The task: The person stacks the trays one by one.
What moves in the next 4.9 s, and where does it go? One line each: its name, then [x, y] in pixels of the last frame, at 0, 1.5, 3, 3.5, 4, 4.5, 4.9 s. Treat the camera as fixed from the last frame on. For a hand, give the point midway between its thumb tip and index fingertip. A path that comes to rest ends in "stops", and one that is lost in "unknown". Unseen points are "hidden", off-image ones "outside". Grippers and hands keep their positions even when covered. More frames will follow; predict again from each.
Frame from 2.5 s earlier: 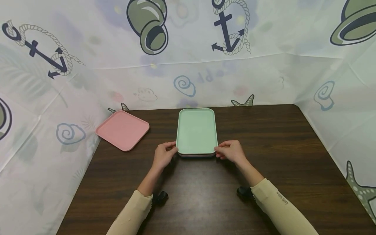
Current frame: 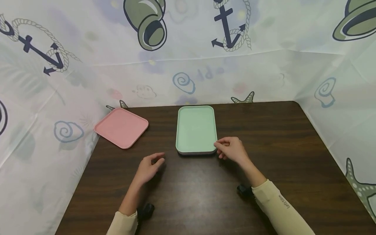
pink tray: [122, 128] [122, 127] [140, 158] [139, 163] [134, 159] [139, 142] [150, 130]
left hand: [159, 156] [115, 146] [125, 180] [124, 184] [120, 183] [124, 167] [132, 154]
right hand: [210, 145] [159, 160] [160, 157] [159, 161] [157, 157] [163, 144] [173, 137]

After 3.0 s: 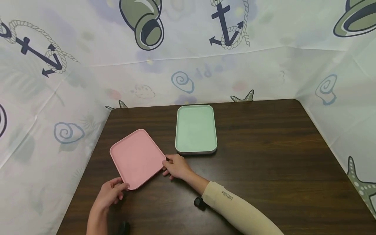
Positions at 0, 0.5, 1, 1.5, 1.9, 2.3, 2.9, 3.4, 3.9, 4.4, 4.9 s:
pink tray: [138, 159] [137, 163] [132, 160] [137, 143] [147, 130] [168, 123] [190, 121] [195, 124] stops
left hand: [124, 181] [123, 185] [119, 184] [122, 168] [131, 155] [146, 143] [165, 135] [171, 136] [171, 138] stops
right hand: [159, 158] [158, 162] [156, 158] [161, 144] [171, 137] [188, 135] [207, 137] [210, 140] stops

